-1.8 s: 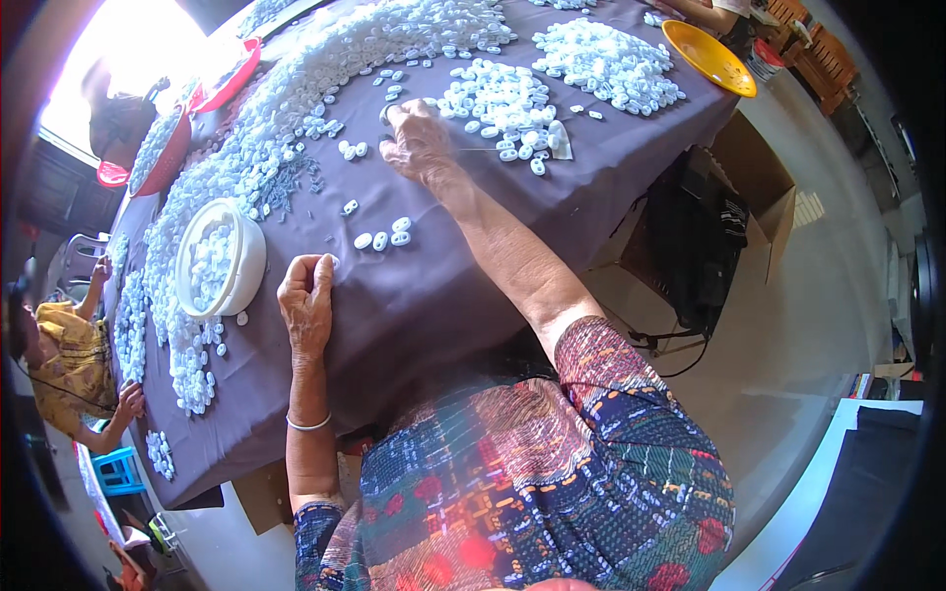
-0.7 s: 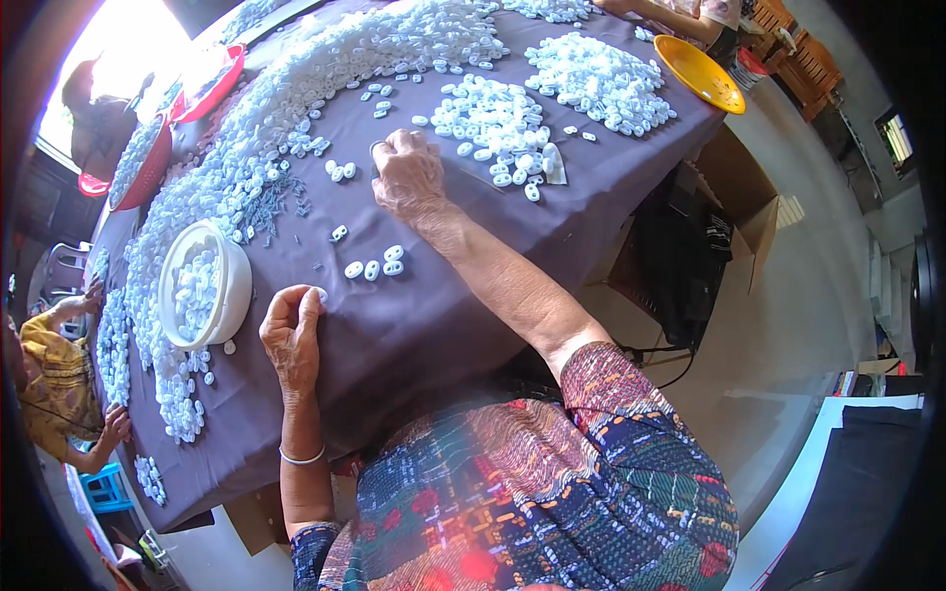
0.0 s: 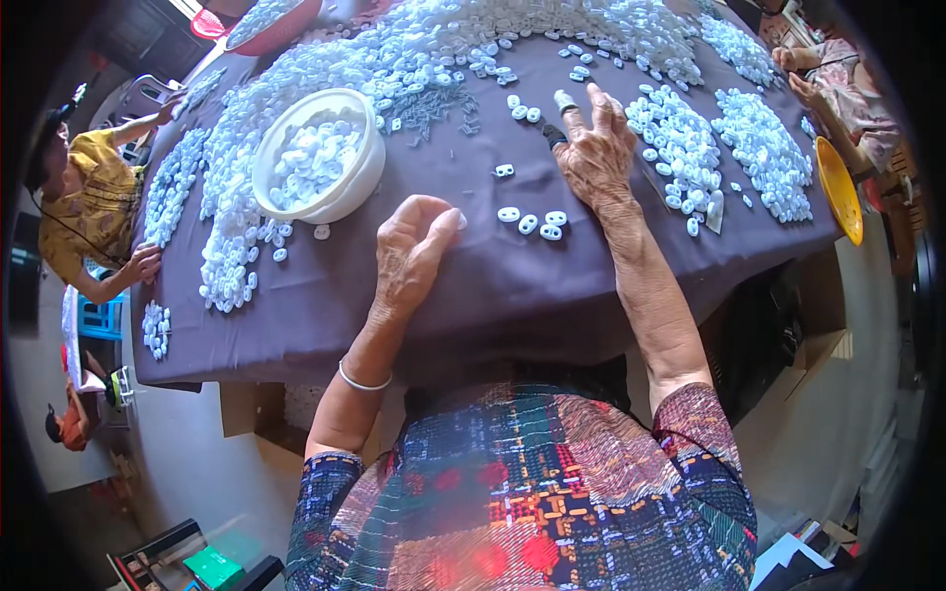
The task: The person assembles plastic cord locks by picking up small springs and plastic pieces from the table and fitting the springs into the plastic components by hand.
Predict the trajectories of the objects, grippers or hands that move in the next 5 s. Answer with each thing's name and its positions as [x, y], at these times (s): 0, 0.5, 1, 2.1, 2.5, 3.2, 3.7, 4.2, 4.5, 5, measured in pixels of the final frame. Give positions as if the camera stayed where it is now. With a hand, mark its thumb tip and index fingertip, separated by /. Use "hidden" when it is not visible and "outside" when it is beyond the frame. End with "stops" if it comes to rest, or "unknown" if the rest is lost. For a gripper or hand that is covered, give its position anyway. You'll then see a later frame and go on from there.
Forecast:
left hand: [452, 212]/[453, 215] [454, 212]/[453, 213] [440, 203]/[435, 194] [447, 195]/[444, 183] [445, 201]/[443, 187] [443, 195]/[438, 186] stops
right hand: [561, 143]/[564, 103] [557, 143]/[562, 104] [556, 139]/[559, 104] [677, 96]/[689, 75] [705, 118]/[716, 104] [715, 123]/[717, 116] [717, 122]/[725, 119] [721, 119]/[725, 111] [708, 109]/[708, 107] [720, 124]/[721, 115]

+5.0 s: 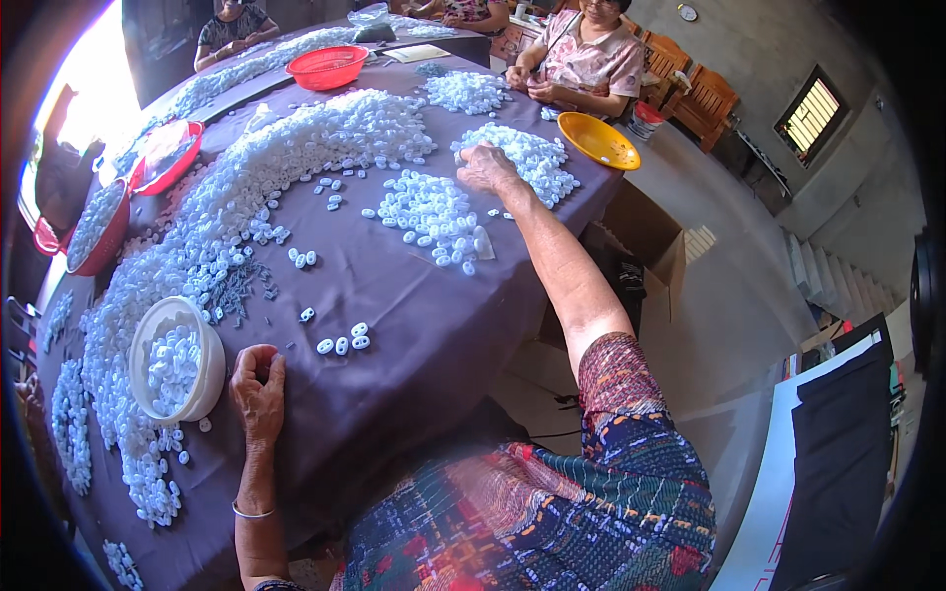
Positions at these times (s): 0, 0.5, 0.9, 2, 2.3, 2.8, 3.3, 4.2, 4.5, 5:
left hand: [276, 357]/[271, 353] [277, 356]/[271, 353] [283, 361]/[275, 356] [283, 378]/[277, 369] [285, 381]/[278, 372] stops
right hand: [462, 172]/[462, 163] [388, 184]/[393, 171] [347, 206]/[339, 187] [332, 198]/[325, 181] [371, 157]/[331, 181] [312, 247]/[310, 207] [314, 262]/[307, 222] [318, 244]/[314, 217] [319, 248]/[319, 241] [322, 250]/[322, 238]

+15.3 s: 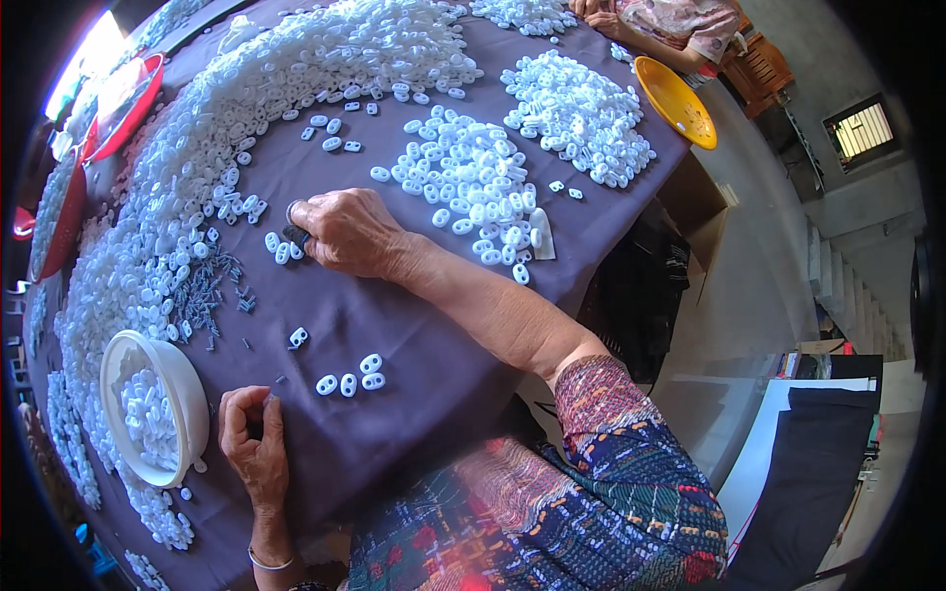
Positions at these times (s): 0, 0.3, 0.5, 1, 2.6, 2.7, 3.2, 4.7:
left hand: [270, 402]/[263, 399] [270, 402]/[263, 398] [270, 402]/[263, 398] [271, 401]/[263, 398] [262, 401]/[255, 394] [262, 401]/[255, 394] [254, 392]/[249, 384] outside
right hand: [309, 239]/[308, 223] [310, 237]/[308, 223] [310, 238]/[308, 223] [308, 239]/[308, 223] [299, 255]/[291, 232] [299, 255]/[291, 232] [302, 244]/[299, 227] [301, 276]/[286, 259]

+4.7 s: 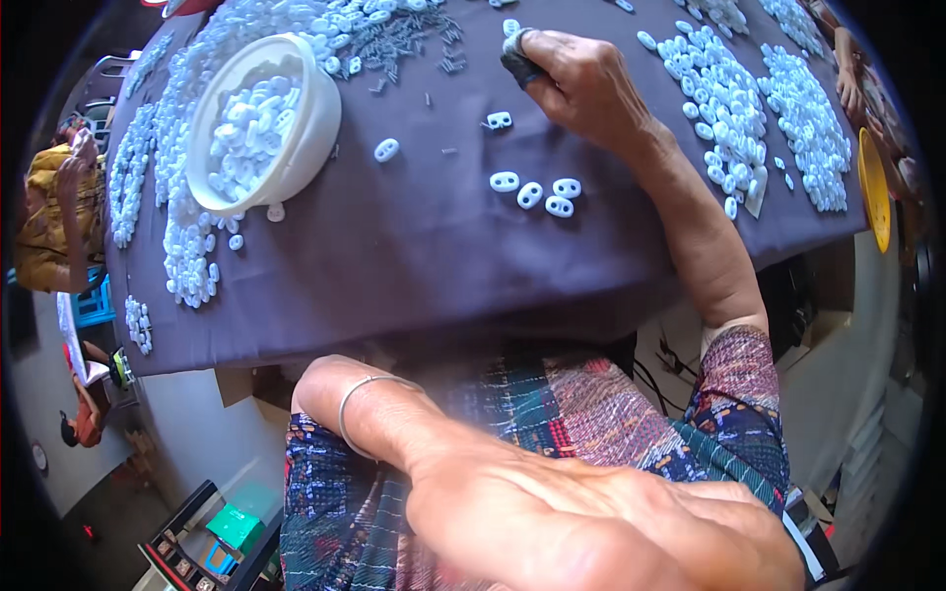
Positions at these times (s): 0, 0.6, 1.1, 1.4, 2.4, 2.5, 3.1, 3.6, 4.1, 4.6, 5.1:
white two-hole cord lock piece with spring: [500, 120] [500, 120] [500, 120] [500, 120] [500, 120] [500, 120] [500, 120] [500, 120] [503, 122] [518, 141] [533, 110]
small metal spring: [448, 151] [448, 151] [448, 151] [448, 151] [448, 151] [448, 151] [448, 151] [448, 151] [448, 151] [473, 134] [496, 119]
right hand: [527, 76]/[522, 50] [516, 75]/[523, 67] [513, 76]/[520, 72] [510, 70]/[513, 64] [507, 93]/[511, 81] [507, 94]/[510, 82] [534, 77]/[537, 64] [551, 69]/[537, 41] [547, 118]/[515, 94] [552, 142]/[537, 123] [560, 123]/[556, 98]

